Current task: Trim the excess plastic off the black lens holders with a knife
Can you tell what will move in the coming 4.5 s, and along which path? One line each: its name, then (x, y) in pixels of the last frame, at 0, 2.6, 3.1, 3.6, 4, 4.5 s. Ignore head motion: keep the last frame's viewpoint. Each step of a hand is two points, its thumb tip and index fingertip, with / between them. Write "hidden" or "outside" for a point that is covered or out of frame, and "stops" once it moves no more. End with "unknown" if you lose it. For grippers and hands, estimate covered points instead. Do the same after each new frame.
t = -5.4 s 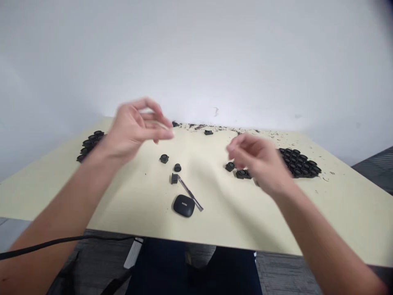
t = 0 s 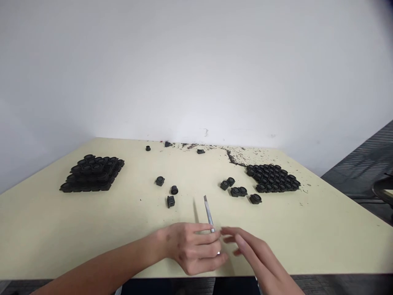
slim metal utility knife: (209, 216) (208, 189) (207, 191) (206, 190) (201, 189) (208, 186)
square black lens holder: (171, 201) (171, 201) (171, 201) (171, 201) (173, 202) (196, 195)
round black threaded lens barrel: (174, 190) (174, 190) (174, 190) (174, 190) (177, 191) (204, 192)
right hand: (234, 234)/(223, 228) (211, 192)/(210, 200) (210, 192)/(207, 192) (208, 193)/(205, 192) (200, 193)/(203, 198) (202, 192)/(202, 191)

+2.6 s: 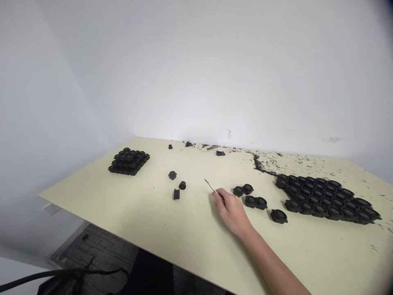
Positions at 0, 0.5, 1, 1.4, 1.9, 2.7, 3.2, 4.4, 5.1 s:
slim metal utility knife: (214, 190) (213, 192) (212, 191) (207, 190) (214, 188) (219, 196) (218, 191) (214, 195) (216, 199)
square black lens holder: (176, 194) (176, 194) (176, 194) (178, 195) (202, 195) (196, 195) (201, 191) (200, 194) (200, 195)
round black threaded lens barrel: (182, 185) (182, 185) (182, 185) (185, 187) (211, 193) (213, 192) (211, 193) (207, 196) (207, 199)
right hand: (215, 193)/(215, 202) (215, 193)/(213, 194) (212, 193)/(212, 193) (204, 192)/(209, 199) (205, 192)/(208, 191) (210, 195)/(211, 192) (208, 198)/(209, 192) (206, 200)/(209, 197) (206, 198)/(211, 203)

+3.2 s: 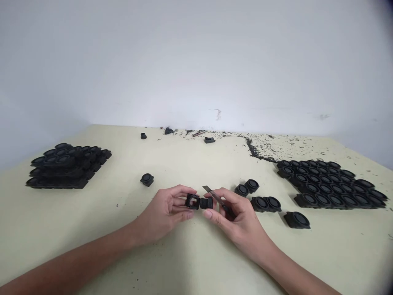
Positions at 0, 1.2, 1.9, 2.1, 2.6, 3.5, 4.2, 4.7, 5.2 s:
slim metal utility knife: (218, 200) (214, 208) (216, 213) (215, 213) (216, 208) (215, 208) (216, 205) (216, 208) (217, 208)
square black lens holder: (193, 202) (190, 207) (192, 211) (191, 214) (194, 204) (192, 207) (196, 203) stops
round black threaded lens barrel: (206, 202) (201, 209) (201, 212) (200, 214) (204, 207) (202, 208) (206, 205) stops
left hand: (197, 214)/(199, 197) (194, 215)/(196, 206) (195, 224)/(199, 207) (194, 227)/(199, 209) (192, 214)/(198, 199) (191, 206)/(197, 196) (193, 221)/(196, 187) (192, 219)/(196, 190) (193, 214)/(196, 191)
right hand: (204, 214)/(205, 201) (203, 219)/(205, 213) (202, 216)/(208, 218) (202, 215)/(209, 221) (204, 210)/(205, 207) (203, 214)/(204, 202) (203, 214)/(207, 204) stops

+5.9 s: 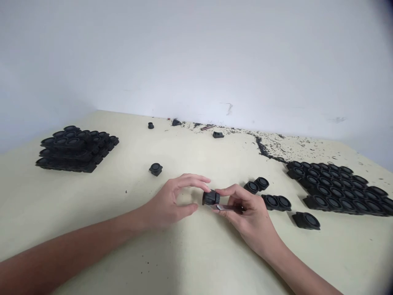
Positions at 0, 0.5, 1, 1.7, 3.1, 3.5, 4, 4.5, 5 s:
slim metal utility knife: (226, 208) (225, 212) (227, 213) (228, 219) stops
round black threaded lens barrel: (217, 197) (215, 200) (215, 201) (212, 204) (214, 201) stops
left hand: (202, 208)/(210, 194) (208, 210)/(210, 189) (207, 222)/(212, 191) (203, 197)/(208, 190) (205, 211)/(205, 176) (206, 215)/(209, 185) (203, 203)/(204, 181) (201, 195)/(204, 188) (202, 202)/(203, 190)

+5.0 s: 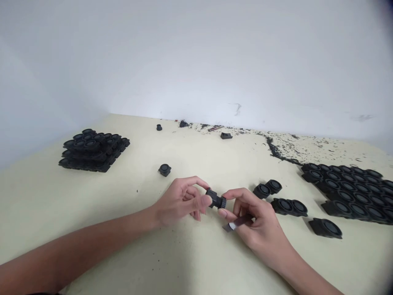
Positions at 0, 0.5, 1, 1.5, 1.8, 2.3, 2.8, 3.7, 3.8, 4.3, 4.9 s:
slim metal utility knife: (238, 222) (239, 226) (244, 222) (241, 224) (241, 221) (234, 203) (232, 196) (232, 212) (232, 213) (232, 219) (232, 221)
square black lens holder: (211, 197) (211, 197) (214, 198) (212, 198) (210, 195) (205, 192) (204, 199) (207, 211) stops
round black threaded lens barrel: (221, 202) (221, 204) (225, 202) (223, 203) (226, 199) (225, 195) (222, 197) stops
left hand: (211, 203)/(212, 191) (212, 205)/(195, 212) (213, 218)/(214, 200) (212, 212)/(206, 214) (213, 204)/(205, 210) (208, 200)/(205, 197) (209, 210)/(210, 196) (212, 224)/(215, 205) stops
right hand: (223, 211)/(225, 201) (222, 212)/(225, 201) (225, 209)/(225, 200) (223, 211)/(225, 200) (225, 209)/(230, 198) (227, 203)/(231, 196) (232, 200)/(227, 194) (222, 209)/(225, 217) (221, 210)/(224, 219) (220, 214)/(222, 224) (220, 215)/(223, 227)

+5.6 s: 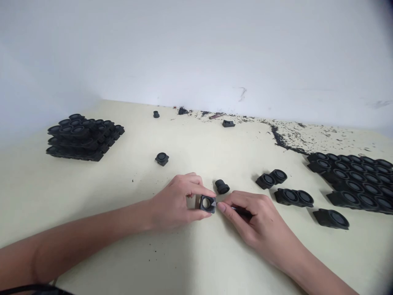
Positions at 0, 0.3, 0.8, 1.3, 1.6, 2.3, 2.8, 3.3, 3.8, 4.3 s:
left hand: (210, 215)/(218, 200) (211, 215)/(218, 200) (216, 223)/(209, 196) (206, 214)/(209, 200) (209, 218)/(208, 201) (211, 221)/(207, 203) (211, 220)/(207, 203) (211, 219)/(206, 202) (208, 225)/(209, 188) (212, 232)/(210, 202)
right hand: (223, 205)/(228, 220) (222, 206)/(228, 220) (223, 203)/(228, 215) (220, 206)/(224, 212) (219, 206)/(222, 214) (219, 207)/(224, 217) (220, 208)/(227, 217) (219, 206)/(228, 219) (225, 197)/(233, 208) (221, 208)/(222, 213)

